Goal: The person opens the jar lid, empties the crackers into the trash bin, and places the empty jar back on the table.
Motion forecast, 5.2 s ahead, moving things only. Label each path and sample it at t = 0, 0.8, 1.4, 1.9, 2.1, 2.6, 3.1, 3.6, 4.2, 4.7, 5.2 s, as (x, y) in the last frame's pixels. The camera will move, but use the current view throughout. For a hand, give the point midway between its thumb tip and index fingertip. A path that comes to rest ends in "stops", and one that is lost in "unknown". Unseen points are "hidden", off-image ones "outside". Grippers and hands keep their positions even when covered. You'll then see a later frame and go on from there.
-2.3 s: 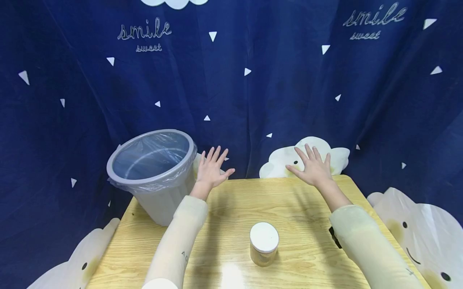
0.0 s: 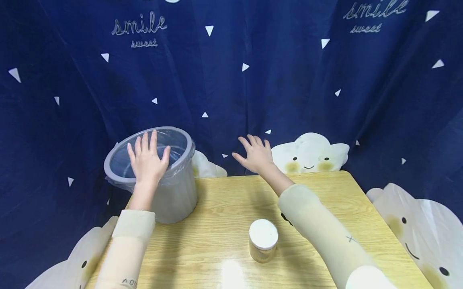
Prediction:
gray trash bin with plastic liner: (158, 174) (158, 174) (158, 174) (158, 174) (158, 174) (156, 171) (157, 170) (159, 170) (163, 170) (168, 170) (174, 170)
left hand: (163, 139) (137, 144) (121, 152) (113, 160) (111, 161) (112, 163) (113, 164) (117, 163) (123, 162) (129, 162) (136, 163)
right hand: (238, 145) (210, 143) (197, 143) (190, 145) (188, 145) (187, 149) (188, 148) (190, 148) (195, 147) (200, 147) (206, 148)

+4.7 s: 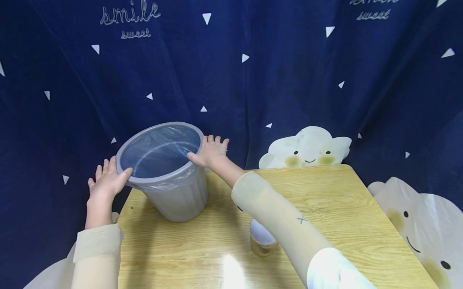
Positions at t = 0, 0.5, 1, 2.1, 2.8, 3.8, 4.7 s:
gray trash bin with plastic liner: (166, 170) (171, 170) (179, 170) (199, 167) (211, 166) (224, 165) (234, 163)
left hand: (125, 161) (132, 162) (141, 162) unknown
right hand: (199, 145) (205, 145) (214, 145) (234, 144) (247, 144) (262, 142) (272, 140)

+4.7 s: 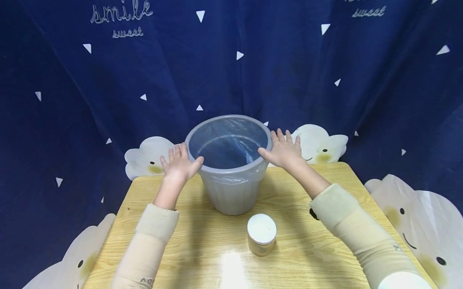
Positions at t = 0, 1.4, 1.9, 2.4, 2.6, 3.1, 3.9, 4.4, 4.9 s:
gray trash bin with plastic liner: (230, 163) (242, 161) (245, 160) (247, 159) stops
right hand: (269, 140) (281, 137) (284, 136) (286, 135) unknown

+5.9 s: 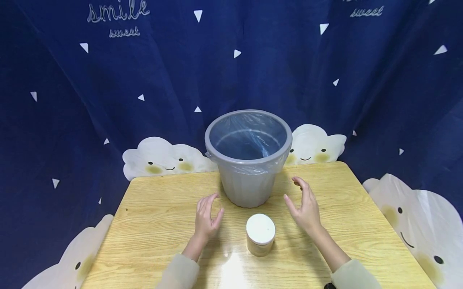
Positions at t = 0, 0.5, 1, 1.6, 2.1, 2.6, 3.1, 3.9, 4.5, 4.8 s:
left hand: (223, 201) (231, 216) (241, 227) (252, 234) (256, 233) stops
right hand: (292, 186) (286, 195) (278, 204) (268, 216) (263, 221) (259, 228) (258, 231) stops

